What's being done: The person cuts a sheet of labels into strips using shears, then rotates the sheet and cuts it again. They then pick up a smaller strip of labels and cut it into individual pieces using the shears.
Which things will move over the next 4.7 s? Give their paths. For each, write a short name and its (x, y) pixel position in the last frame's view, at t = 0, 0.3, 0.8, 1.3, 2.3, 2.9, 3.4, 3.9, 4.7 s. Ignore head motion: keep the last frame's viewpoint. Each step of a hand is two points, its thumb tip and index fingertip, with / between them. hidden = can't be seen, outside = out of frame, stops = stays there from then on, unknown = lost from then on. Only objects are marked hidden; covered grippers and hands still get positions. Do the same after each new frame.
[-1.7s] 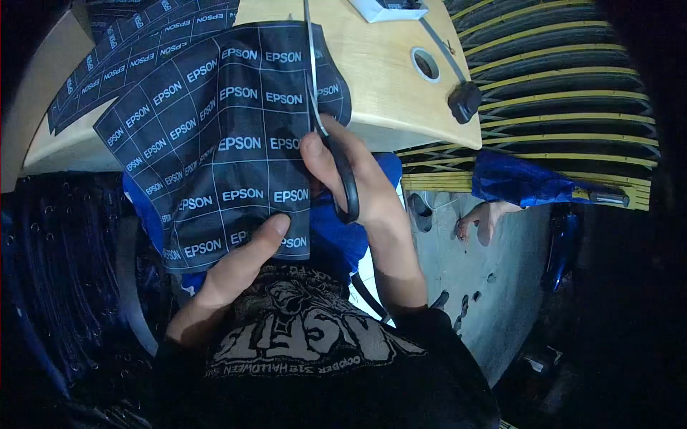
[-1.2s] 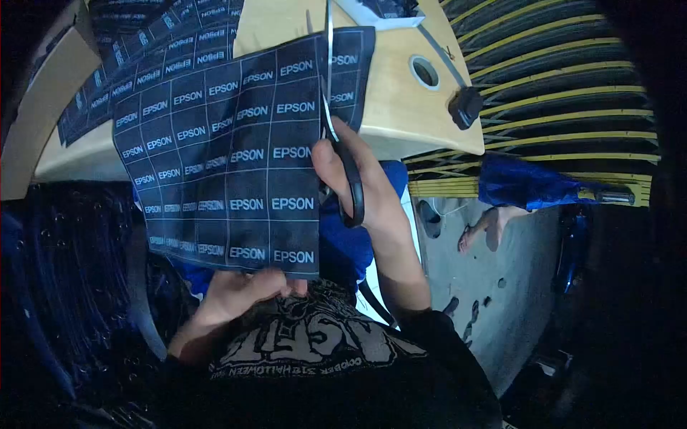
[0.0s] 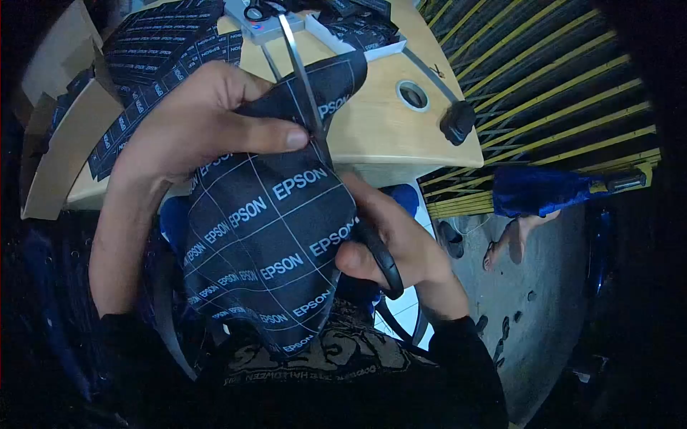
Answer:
black-handled shears: (343, 193) (336, 186) (320, 124) (313, 185) (300, 173) (301, 166) (303, 168) (303, 165) (309, 158)
black EPSON label sheet: (268, 214) (260, 203) (258, 123) (256, 183) (250, 205) (252, 202) (254, 205) (255, 205) (262, 202)
left hand: (299, 141)/(293, 137) (286, 133)/(288, 125) (282, 78)/(278, 80) (272, 144)/(273, 138) (269, 144)/(270, 131) (271, 142)/(273, 128) (277, 148)/(280, 132) (279, 151)/(279, 136) (286, 152)/(288, 137)
right hand: (332, 262)/(312, 194) (324, 263)/(308, 191) (314, 177)/(298, 143) (314, 244)/(295, 192) (289, 210)/(280, 177) (290, 200)/(279, 171) (292, 201)/(279, 170) (289, 194)/(282, 167) (296, 183)/(289, 162)

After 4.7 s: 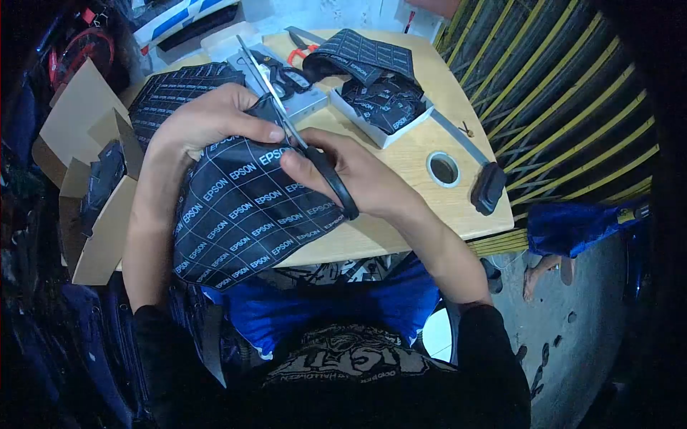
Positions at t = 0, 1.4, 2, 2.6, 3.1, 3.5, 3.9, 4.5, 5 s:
black-handled shears: (302, 145) (350, 167) (404, 208) (398, 318) (376, 301) (369, 298) stops
black EPSON label sheet: (249, 198) (284, 211) (281, 219) (292, 218) (298, 222) (300, 223) (299, 227) stops
left hand: (277, 139)/(283, 130) (337, 267)/(349, 265) (336, 249)/(346, 258) (341, 251)/(346, 264) (345, 256)/(350, 267) (348, 261)/(350, 269) (346, 265)/(349, 270) (348, 266)/(349, 275) (347, 268)/(348, 278)
right hand: (281, 163)/(284, 158) (331, 189)/(339, 157) (380, 242)/(387, 214) (402, 348)/(389, 330) (366, 329)/(365, 303) (358, 327)/(358, 300) (357, 329)/(357, 300) (354, 328)/(356, 299) (351, 324)/(353, 297)

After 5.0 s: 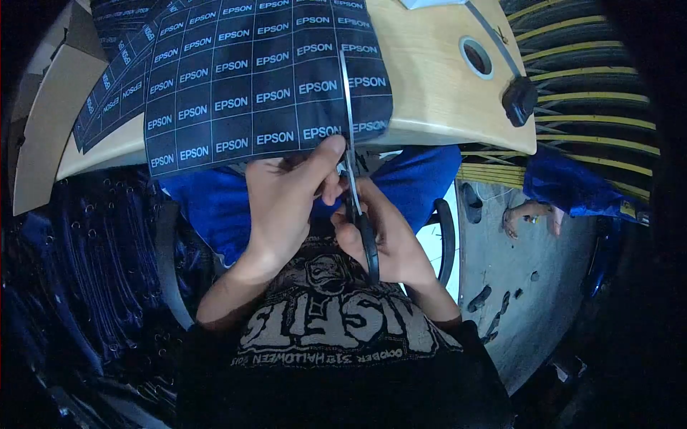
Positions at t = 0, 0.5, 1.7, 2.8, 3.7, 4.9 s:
black EPSON label sheet: (266, 75) (265, 79) (266, 90) (254, 107) (254, 103) (252, 111)
left hand: (338, 145)/(337, 161) (335, 148)/(335, 163) (339, 164)/(336, 163) (334, 182)/(333, 170) (317, 146)/(315, 152) (315, 161)/(314, 164)
right hand: (331, 234)/(338, 192) (330, 229)/(334, 188) (331, 219)/(334, 185) (325, 221)/(331, 186) (328, 222)/(329, 184) (322, 216)/(326, 185)

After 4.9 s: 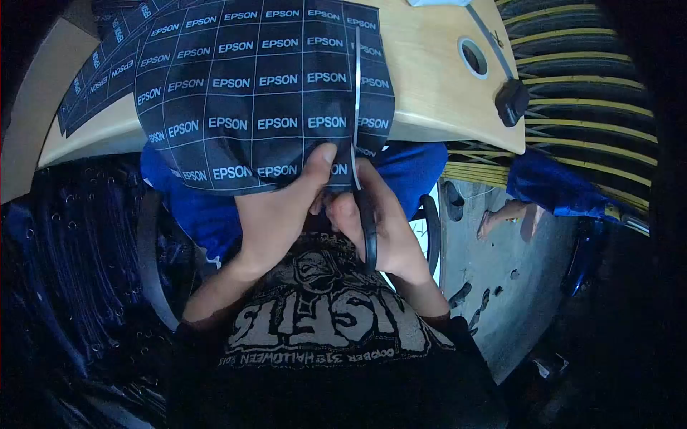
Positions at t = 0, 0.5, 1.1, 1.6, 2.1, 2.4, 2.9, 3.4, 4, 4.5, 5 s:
black-handled shears: (357, 175) (354, 176) (353, 177) (354, 175) (351, 170) (348, 170) (343, 171) (342, 169) (341, 169) (337, 168) (342, 173)
black EPSON label sheet: (261, 94) (259, 100) (259, 106) (259, 110) (257, 112) (254, 114) (248, 122) (247, 128) (244, 134) (241, 139) (244, 144)
left hand: (323, 150)/(322, 153) (320, 156)/(320, 160) (321, 164)/(321, 167) (321, 172)/(322, 171) (321, 177)/(322, 179) (315, 183)/(317, 178) (306, 195)/(311, 187) (308, 200)/(310, 197) (308, 209)/(303, 193) (309, 220)/(296, 196) (311, 228)/(301, 203)
right hand: (329, 206)/(329, 176) (325, 206)/(326, 174) (326, 206)/(326, 173) (325, 202)/(324, 173) (322, 197)/(325, 168) (320, 199)/(323, 166) (316, 199)/(320, 169) (314, 198)/(317, 166) (310, 193)/(318, 163) (305, 197)/(312, 164) (311, 207)/(320, 160)

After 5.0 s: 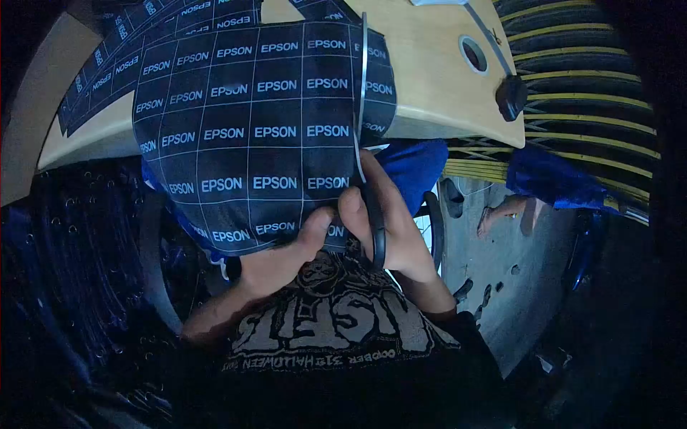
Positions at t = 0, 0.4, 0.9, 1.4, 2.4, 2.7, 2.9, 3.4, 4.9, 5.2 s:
black-handled shears: (360, 166) (359, 163) (358, 159) (368, 153) (405, 195) (407, 199) (417, 202) (407, 195) (428, 164) (428, 158)
black EPSON label sheet: (258, 139) (257, 140) (255, 132) (275, 114) (306, 151) (298, 158) (294, 156) (276, 167) (289, 144) (286, 141)
left hand: (327, 222)/(315, 198) (324, 221)/(310, 189) (313, 227)/(316, 206) (322, 69)/(327, 24) (331, 141)/(336, 13) (294, 134)/(318, 5) (256, 124)/outside (227, 138)/outside (282, 118)/outside (304, 104)/outside
right hand: (333, 199)/(335, 154) (330, 196)/(333, 154) (332, 185)/(334, 153) (344, 178)/(340, 146) (387, 295)/(383, 202) (390, 304)/(382, 209) (398, 309)/(389, 207) (392, 321)/(375, 214) (410, 302)/(387, 171) (408, 294)/(387, 169)

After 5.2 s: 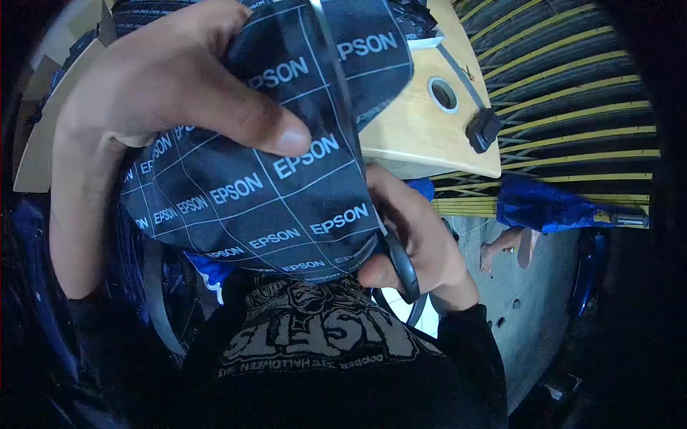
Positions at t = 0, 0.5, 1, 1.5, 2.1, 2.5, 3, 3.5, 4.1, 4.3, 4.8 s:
black-handled shears: (363, 182) (360, 181) (357, 179) (351, 179) (347, 173) (345, 167) (337, 162) (335, 162) (348, 165) stops
black EPSON label sheet: (263, 172) (258, 174) (253, 169) (248, 172) (247, 171) (247, 168) (243, 170) (241, 173) (254, 177) (255, 178) (260, 180)
left hand: (270, 148)/(286, 50) (266, 149)/(271, 50) (267, 123)/(258, 48) (264, 133)/(269, 57) (271, 133)/(269, 57) (275, 136)/(270, 60) (269, 137)/(266, 57) (269, 146)/(271, 66) (289, 147)/(287, 62) (288, 153)/(288, 73) (295, 152)/(294, 77)
right hand: (350, 285)/(337, 193) (346, 285)/(333, 190) (344, 283)/(329, 184) (341, 282)/(324, 179) (330, 272)/(317, 176) (327, 265)/(319, 176) (323, 256)/(314, 169) (320, 263)/(308, 169) (331, 255)/(321, 173) (331, 257)/(318, 167) (329, 247)/(315, 161)

